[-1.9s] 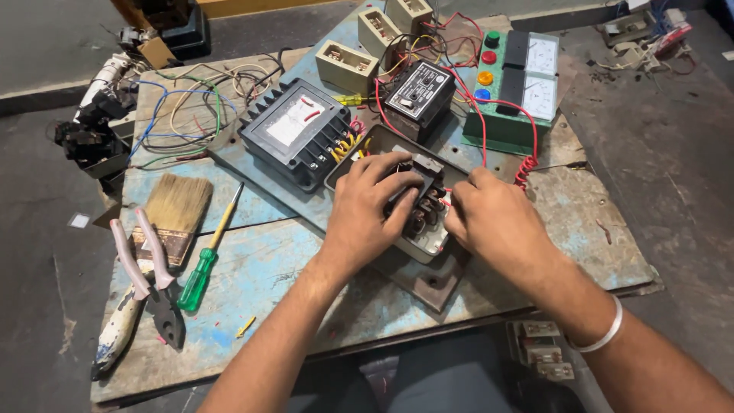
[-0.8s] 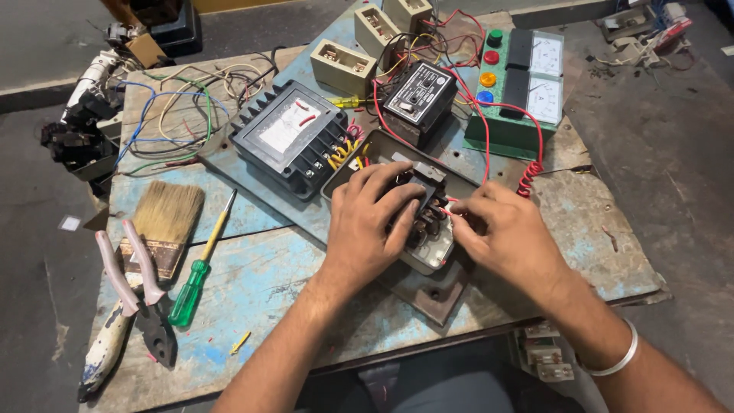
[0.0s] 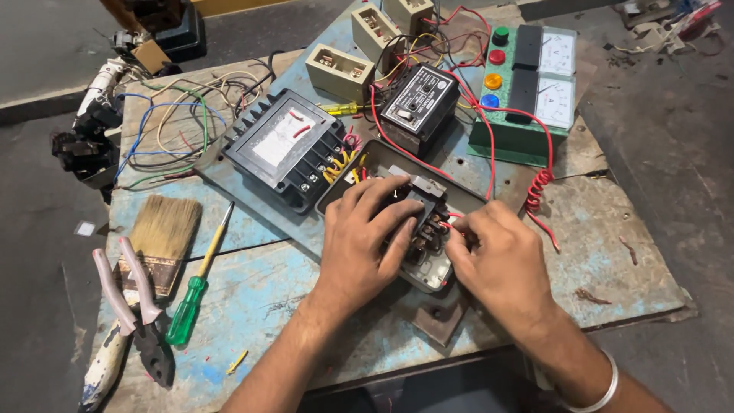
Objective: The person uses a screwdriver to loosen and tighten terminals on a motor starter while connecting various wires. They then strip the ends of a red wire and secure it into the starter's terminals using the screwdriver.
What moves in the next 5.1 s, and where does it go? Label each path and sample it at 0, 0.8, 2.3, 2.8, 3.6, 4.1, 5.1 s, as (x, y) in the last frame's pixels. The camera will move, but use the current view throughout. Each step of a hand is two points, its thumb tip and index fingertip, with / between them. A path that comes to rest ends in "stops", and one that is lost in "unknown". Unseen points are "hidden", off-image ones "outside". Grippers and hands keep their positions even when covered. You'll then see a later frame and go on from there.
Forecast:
right hand: (453, 233)/(462, 227) (448, 231)/(461, 230) (448, 232)/(456, 228) (446, 228)/(453, 223) (449, 219)/(453, 213) (458, 223)/(460, 216) (450, 222)/(459, 223)

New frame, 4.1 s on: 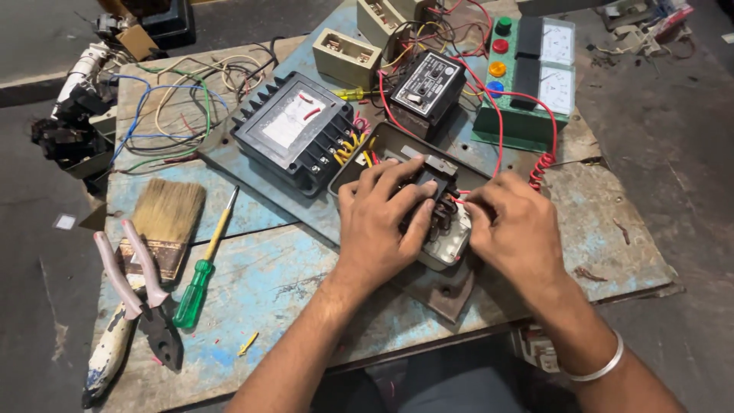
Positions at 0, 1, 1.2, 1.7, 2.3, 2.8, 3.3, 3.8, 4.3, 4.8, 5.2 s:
green-handled screwdriver: (205, 264) (205, 264) (205, 264) (205, 264) (213, 286) (644, 274) (571, 123) (532, 127) (502, 111) (526, 136) (562, 152)
plain red wire: (501, 135) (498, 130) (503, 129) (508, 141) (517, 149) stops
left hand: (428, 208)/(431, 186) (430, 210)/(434, 185) (433, 212)/(440, 186) (253, 249)/(232, 231) (239, 269)/(216, 245) (454, 245)/(440, 226) (421, 193)/(411, 191) (438, 177)/(428, 170) (529, 122)/(488, 113) (491, 137)/(518, 84) (516, 150)/(524, 160)
right hand: (471, 203)/(472, 196) (463, 202)/(471, 202) (466, 202)/(474, 203) (471, 205)/(476, 194) (525, 229)/(527, 219) (547, 212)/(570, 201) (521, 134)/(526, 120) (498, 148)/(491, 127) (480, 144)/(501, 132) (521, 96)/(497, 41) (484, 85)/(501, 56)

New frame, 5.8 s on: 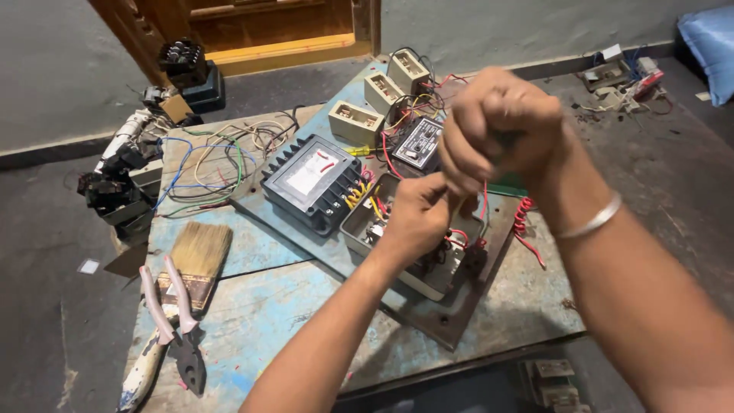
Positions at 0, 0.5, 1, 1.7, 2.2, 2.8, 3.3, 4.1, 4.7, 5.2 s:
green-handled screwdriver: (468, 195) (456, 172) (441, 182) (448, 182) (452, 182) (469, 183) (446, 191) (482, 153) (285, 230) (277, 270)
left hand: (463, 185)/(471, 197) (441, 260)/(429, 194) (444, 239)/(434, 189) (432, 216)/(443, 203) (449, 203)/(456, 193) (452, 213)/(461, 198) (445, 210)/(455, 204) (436, 224)/(454, 202) (288, 261)/(284, 265) (293, 299)/(266, 289)
right hand: (503, 105)/(507, 149) (442, 106)/(442, 144) (463, 95)/(451, 123) (436, 94)/(425, 145) (492, 58)/(473, 116) (533, 67)/(504, 119) (456, 101)/(483, 135) (523, 110)/(486, 143) (513, 238)/(518, 228) (525, 258)/(554, 238)

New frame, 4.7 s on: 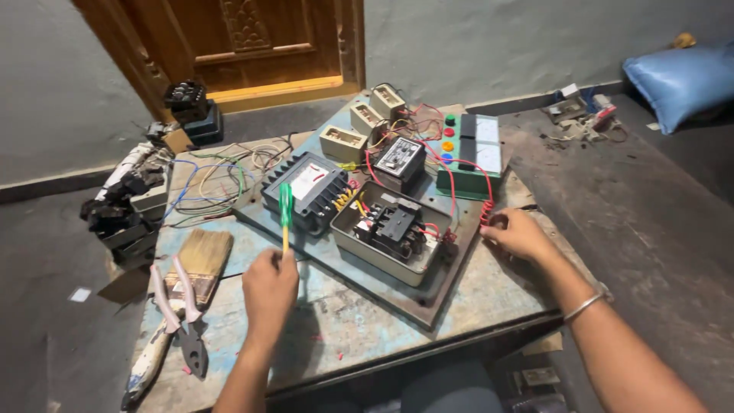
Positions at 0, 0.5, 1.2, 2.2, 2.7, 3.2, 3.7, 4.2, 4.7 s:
green-handled screwdriver: (286, 224) (278, 264) (283, 273) stops
coiled red wire: (486, 213) (492, 219) (485, 231) (500, 211) (501, 207) (500, 204) (497, 210) stops
left hand: (289, 250)/(285, 257) (292, 289)/(269, 281) (424, 257)/(418, 254) (427, 253)/(429, 239) (474, 257)/(475, 238) (480, 251)/(473, 241) (472, 237)/(460, 236) (473, 249)/(468, 238) (471, 260)/(468, 250)
right hand: (486, 233)/(490, 225) (493, 243)/(515, 224) (493, 263)/(487, 250) (476, 247)/(471, 236) (491, 245)/(490, 232) (488, 245)/(488, 232) (480, 247)/(481, 236) stops

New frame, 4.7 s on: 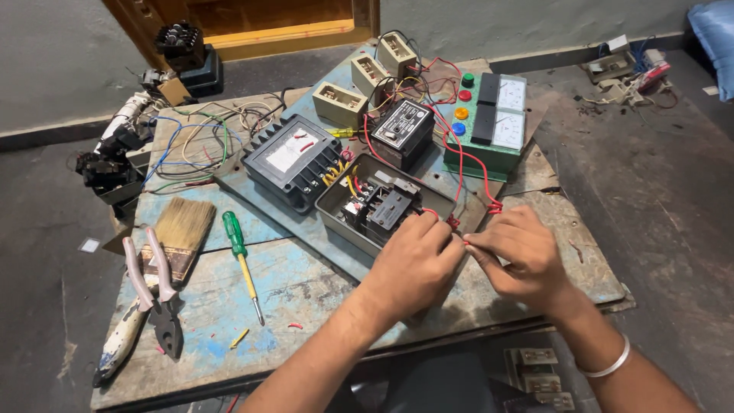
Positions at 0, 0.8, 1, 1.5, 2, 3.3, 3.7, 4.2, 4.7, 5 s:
coiled red wire: (494, 208) (496, 207) (495, 208) (493, 206) (494, 207) (490, 202) (482, 203) (486, 194) (494, 192) (492, 198)
left hand: (456, 261)/(453, 250) (457, 258)/(449, 245) (461, 261)/(451, 253) (452, 257)/(456, 233) (461, 260)/(456, 247) (415, 244)/(414, 234) (418, 240)/(422, 225) (417, 236)/(434, 219) (424, 226)/(429, 206) (412, 232)/(427, 213)
right hand: (472, 249)/(472, 240) (473, 251)/(472, 240) (473, 251)/(470, 240) (471, 247)/(473, 238) (472, 248)/(472, 239) (467, 240)/(460, 227) (459, 237)/(459, 226) (459, 232)/(461, 222) stops

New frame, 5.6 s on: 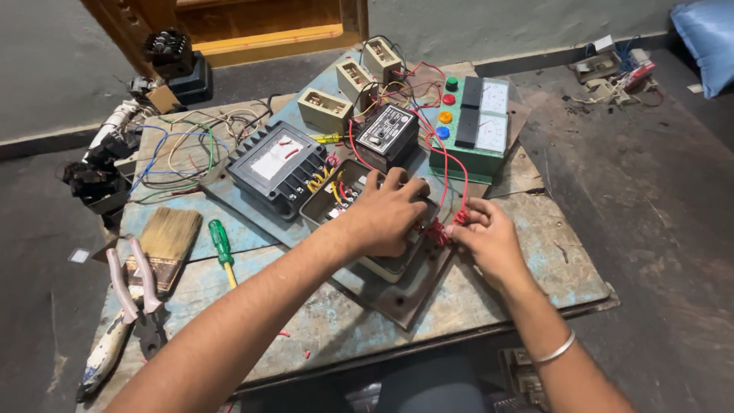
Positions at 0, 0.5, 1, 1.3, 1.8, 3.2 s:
coiled red wire: (459, 218) (457, 224) (454, 230) (453, 230) (450, 231) (440, 222)
left hand: (398, 240)/(414, 216) (402, 237)/(426, 204) (405, 238)/(412, 231) (406, 242)/(409, 236) (393, 246)/(401, 229) (372, 247)/(383, 233)
right hand: (450, 231)/(462, 203) (466, 214)/(472, 204) (465, 218)/(472, 211) (464, 221)/(471, 213) (460, 225)/(464, 218) (466, 167)/(490, 165)

